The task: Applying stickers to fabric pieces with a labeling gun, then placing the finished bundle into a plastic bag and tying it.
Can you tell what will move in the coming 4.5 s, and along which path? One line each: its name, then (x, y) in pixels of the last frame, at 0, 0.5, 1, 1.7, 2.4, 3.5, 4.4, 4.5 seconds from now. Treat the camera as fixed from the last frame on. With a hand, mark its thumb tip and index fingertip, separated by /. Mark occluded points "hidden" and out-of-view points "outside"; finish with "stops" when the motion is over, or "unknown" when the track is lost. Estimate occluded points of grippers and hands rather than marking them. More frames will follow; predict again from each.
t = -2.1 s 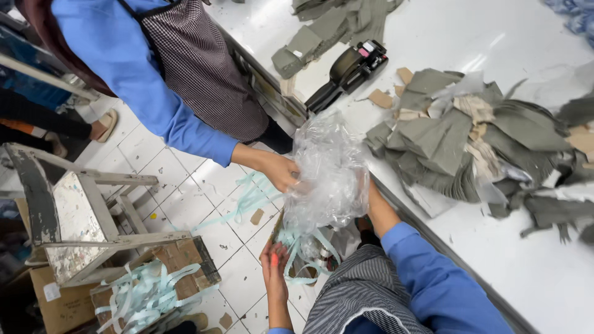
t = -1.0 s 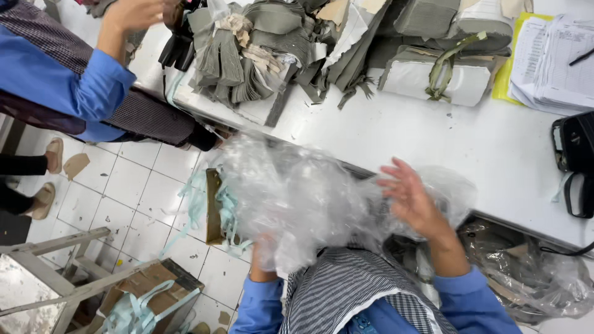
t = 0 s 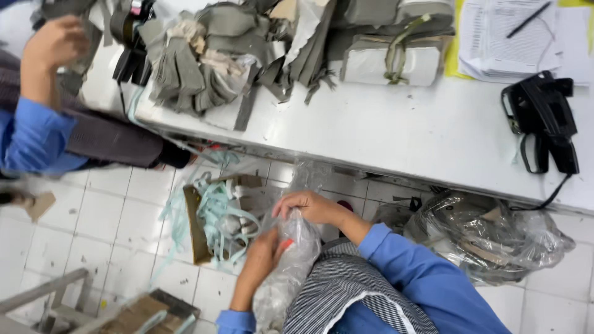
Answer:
clear plastic bag: (290, 255) (264, 198) (319, 152) (373, 82) stops
flat white and grey bundle with green tie: (394, 60) (394, 60) (383, 61) (417, 114) (405, 109) (445, 104) stops
rounded white bundle with cream tie: (427, 11) (427, 11) (427, 11) outside outside (498, 92) (498, 92) hidden
grey bundle with sticker and cardboard tag: (371, 11) (371, 11) (371, 11) (371, 11) (371, 11) outside outside outside
left hand: (288, 248)/(277, 230) (220, 201)/(222, 221) (306, 141)/(287, 128) (428, 94)/(396, 88) (402, 88)/(390, 90) (379, 12)/outside outside outside
right hand: (298, 213)/(287, 218) (310, 206)/(290, 189) (415, 54)/(421, 44) outside outside (382, 10)/(383, 7) (383, 6)/(380, 11) (396, 1)/(394, 5)

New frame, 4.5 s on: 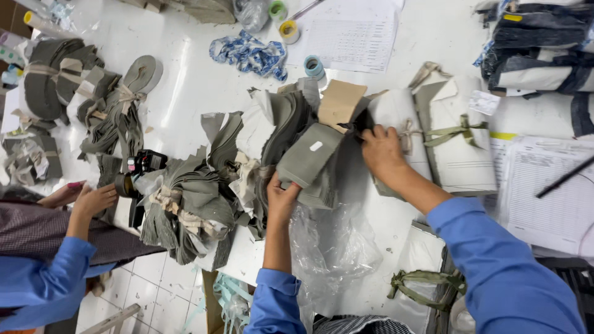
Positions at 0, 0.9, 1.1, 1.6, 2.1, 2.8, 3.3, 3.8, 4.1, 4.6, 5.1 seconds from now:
grey bundle with sticker and cardboard tag: (316, 150) (378, 195) (369, 156) hidden hidden hidden hidden hidden hidden hidden hidden
white bundle with green tie and paper label: (455, 137) (500, 130) (500, 130) (500, 130) (500, 130) hidden hidden hidden hidden hidden hidden
white and grey bundle with beige string: (399, 139) (437, 157) (437, 157) (437, 157) (437, 157) (437, 157) (437, 157) hidden hidden hidden hidden
ragged white-topped grey bundle with wide cream tie: (265, 148) (290, 176) (373, 227) (373, 243) stops
thick folded grey bundle with beige tie: (302, 95) (302, 95) (302, 95) (339, 112) (359, 116) (343, 119) (343, 119) hidden hidden hidden hidden
narrow grey bundle with long cardboard strip: hidden hidden (231, 181) (231, 181) (287, 168) (290, 127) stops
bundle of curved grey pieces: (223, 139) (223, 139) (223, 139) (223, 139) (223, 139) (232, 156) (205, 161) (289, 166) (213, 193) stops
large fanned grey bundle with beige tie: (200, 212) (200, 212) (200, 212) (200, 212) (200, 212) (200, 212) (200, 212) (200, 212) (200, 212) (187, 200) (190, 196)
flat white bundle with beige band: (218, 232) (218, 232) (218, 232) (218, 232) (218, 232) (218, 232) (218, 232) (218, 232) (218, 232) (174, 244) (9, 292)
left hand: (310, 181)/(301, 170) (294, 236)/(262, 202) (355, 299)/(332, 253) (295, 205)/(286, 198) (318, 214)/(318, 205) (215, 246)/(194, 229) (199, 235)/(178, 216) (192, 267)/(187, 252) (159, 288)/(153, 283) (203, 285)/(202, 276) (172, 263)/(163, 255)
right hand: (370, 154)/(369, 154) (366, 197)/(370, 193) (380, 168)/(375, 159) (298, 156)/(294, 136) (316, 152)/(323, 148) (262, 183)/(276, 179) (205, 157)/(197, 156) (339, 159)/(316, 145) (202, 212)/(201, 203) (193, 231)/(202, 227) (188, 208)/(167, 197)

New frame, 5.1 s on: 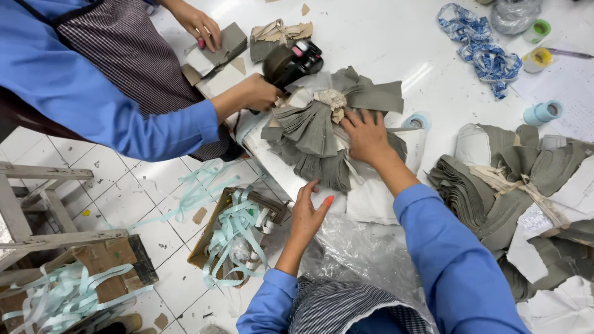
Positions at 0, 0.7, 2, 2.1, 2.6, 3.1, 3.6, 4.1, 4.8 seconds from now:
large fanned grey bundle with beige tie: (348, 139) (382, 156) (478, 200) (530, 213) (552, 234) stops
small fanned grey bundle with white label: (325, 107) (325, 107) (325, 107) (325, 107) (325, 107) (374, 142) (423, 190) (447, 189) (447, 189)
small grey bundle with cardboard and cream tie: hidden hidden (319, 175) (319, 175) (319, 175) (321, 167) (338, 162) (333, 168) (350, 162)
left hand: (331, 203)/(316, 186) (319, 198)/(295, 183) (336, 212)/(334, 207) (333, 214)/(332, 208) (329, 204)/(309, 187) (325, 202)/(307, 186) (331, 210)/(316, 196) (324, 220)/(307, 204) (354, 186)/(334, 172)
right hand: (356, 153)/(345, 128) (391, 165)/(382, 163) (517, 239)/(515, 207) (557, 255)/(566, 224) (420, 189)/(435, 155) (400, 161)/(398, 134) (440, 224)/(450, 207) (359, 179)/(357, 172) (374, 196)/(376, 195)

